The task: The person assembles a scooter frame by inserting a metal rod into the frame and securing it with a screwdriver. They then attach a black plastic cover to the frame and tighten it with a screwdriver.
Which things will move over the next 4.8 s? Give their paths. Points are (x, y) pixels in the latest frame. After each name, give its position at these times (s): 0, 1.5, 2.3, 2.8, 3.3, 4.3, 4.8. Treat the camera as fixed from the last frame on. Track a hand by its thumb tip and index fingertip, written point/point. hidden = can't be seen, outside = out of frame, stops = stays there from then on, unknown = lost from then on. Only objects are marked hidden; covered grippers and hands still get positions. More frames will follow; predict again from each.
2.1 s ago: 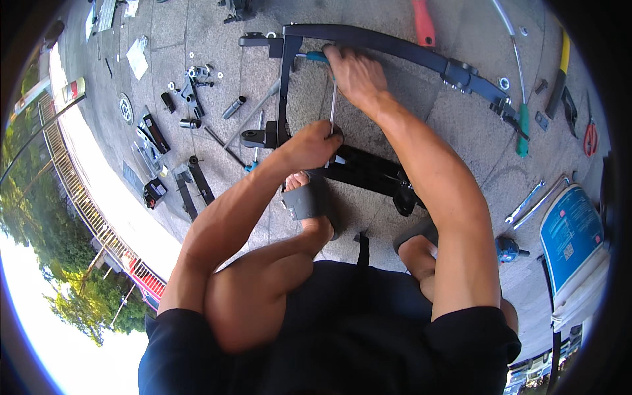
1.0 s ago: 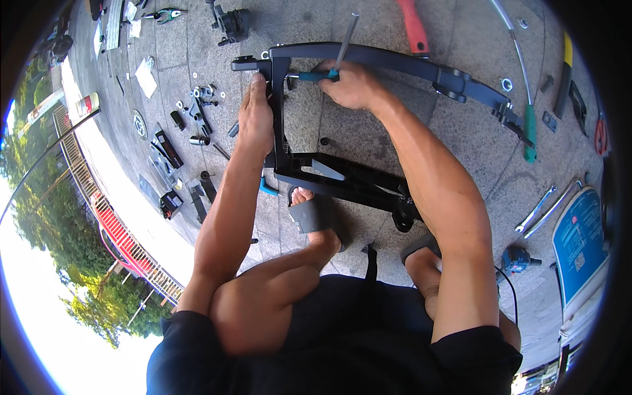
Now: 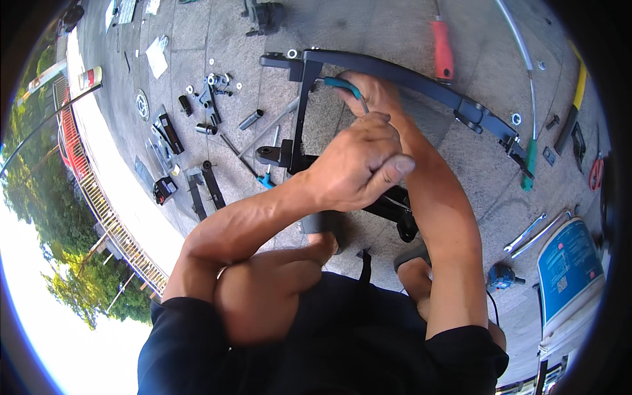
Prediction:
teal T-handle hex key: (357, 94) (363, 91) (352, 91) (338, 72) (358, 76) (339, 87) (348, 96)
black metal scooter swingarm frame: (301, 114) (301, 114) (301, 114) (301, 114) (301, 114) (297, 113) (287, 112)
left hand: (403, 175)/(390, 170) (386, 137)/(394, 114) (348, 129)/(359, 101) (339, 69)/(343, 54) (364, 83)/(382, 64) (277, 65)/(267, 48) (254, 69)/(248, 70)
right hand: (339, 89)/(341, 83) (335, 84)/(340, 72) (334, 84)/(338, 74) (351, 76)/(339, 75) (360, 75)/(351, 72) (348, 82)/(346, 73) (361, 79)/(353, 71)

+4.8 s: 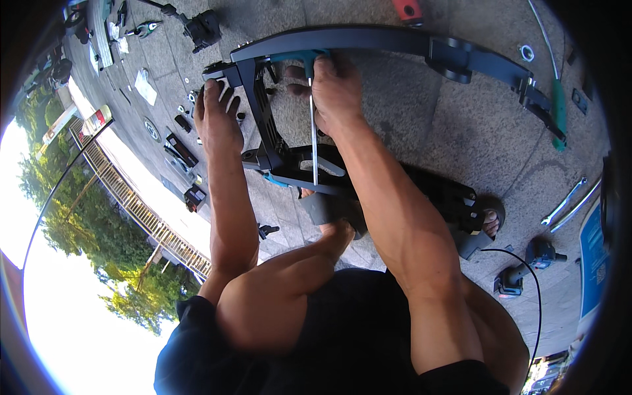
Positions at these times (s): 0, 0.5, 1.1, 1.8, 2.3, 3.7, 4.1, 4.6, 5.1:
teal T-handle hex key: (310, 77) (301, 74) (306, 74) (294, 76) (308, 74) (334, 56) (346, 102) (346, 132) (323, 155)
black metal scooter swingarm frame: (261, 111) (262, 114) (243, 108) (256, 118) (257, 125) (263, 112) stops
left hand: (208, 84)/(211, 82) (235, 73)/(252, 71) (322, 119)/(305, 92) (341, 101)/(343, 100) (349, 108)/(347, 104) (349, 142)/(342, 132) (326, 166)/(332, 180) (271, 171)/(274, 166) (325, 204)/(328, 189)
right hand: (317, 53)/(307, 47) (315, 52)/(313, 58) (309, 55)/(315, 56) (323, 55)/(290, 10) (323, 60)/(306, 14) (328, 61)/(323, 60) (367, 67)/(365, 75) (336, 108)/(332, 121) (327, 123)/(319, 136)

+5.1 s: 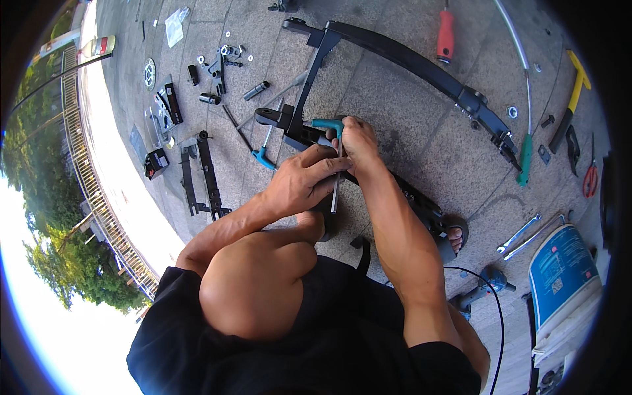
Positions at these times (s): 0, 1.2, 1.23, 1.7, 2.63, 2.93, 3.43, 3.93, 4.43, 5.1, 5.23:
teal T-handle hex key: (340, 138) (341, 109) (341, 109) (341, 113) (308, 115) (337, 115) (346, 120) (348, 110) (375, 79) (387, 93) (397, 105)
black metal scooter swingarm frame: (309, 81) (309, 81) (309, 81) (309, 81) (313, 68) (312, 71) (309, 72) (312, 70) (311, 82) stops
left hand: (333, 177)/(350, 159) (353, 91)/(350, 83) (354, 90)/(350, 82) (357, 94)/(352, 87) (323, 72)/(310, 77) (325, 70)/(313, 77) (324, 70)/(313, 78) (325, 71)/(310, 76) (376, 103)/(365, 77) (394, 101)/(385, 86) (402, 113)/(395, 98)
right hand: (345, 119)/(334, 126) (329, 122)/(327, 115) (329, 122)/(327, 115) (329, 126)/(324, 115) (309, 131)/(310, 123) (318, 129)/(312, 120) (320, 134)/(311, 124) (313, 131)/(308, 126) (323, 124)/(325, 100) (334, 134)/(354, 104) (341, 138)/(360, 117)

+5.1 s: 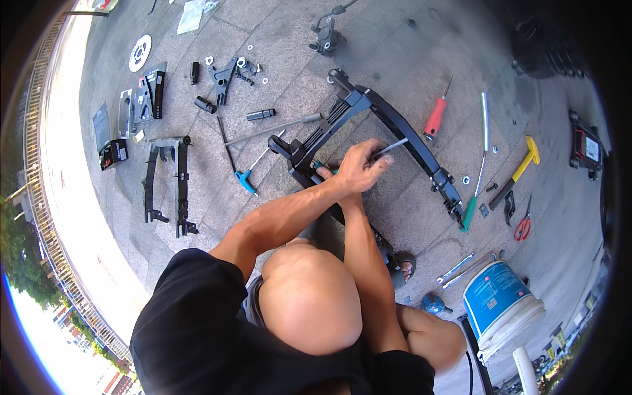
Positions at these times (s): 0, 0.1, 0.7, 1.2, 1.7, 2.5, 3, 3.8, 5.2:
teal T-handle hex key: (379, 152) (383, 162) (338, 175) (340, 186) (348, 179) (335, 164) (334, 163) (348, 167) (345, 161)
black metal scooter swingarm frame: (326, 128) (326, 128) (334, 133) (335, 129) (328, 129) (330, 120) (330, 119) (331, 117) (313, 121)
left hand: (392, 163)/(383, 147) (394, 173)/(387, 158) (398, 175)/(393, 167) (352, 248)/(348, 234) (392, 222)/(391, 213) (313, 132)/(313, 123) (314, 132)/(312, 123) (353, 120)/(330, 108) (319, 99)/(314, 136)
right hand: (319, 173)/(343, 151) (323, 177)/(342, 162) (410, 156)/(422, 138) (407, 156)/(417, 135) (346, 202)/(342, 189) (337, 162)/(333, 160) (337, 160)/(332, 157) (361, 152)/(357, 151) (354, 124)/(345, 152)

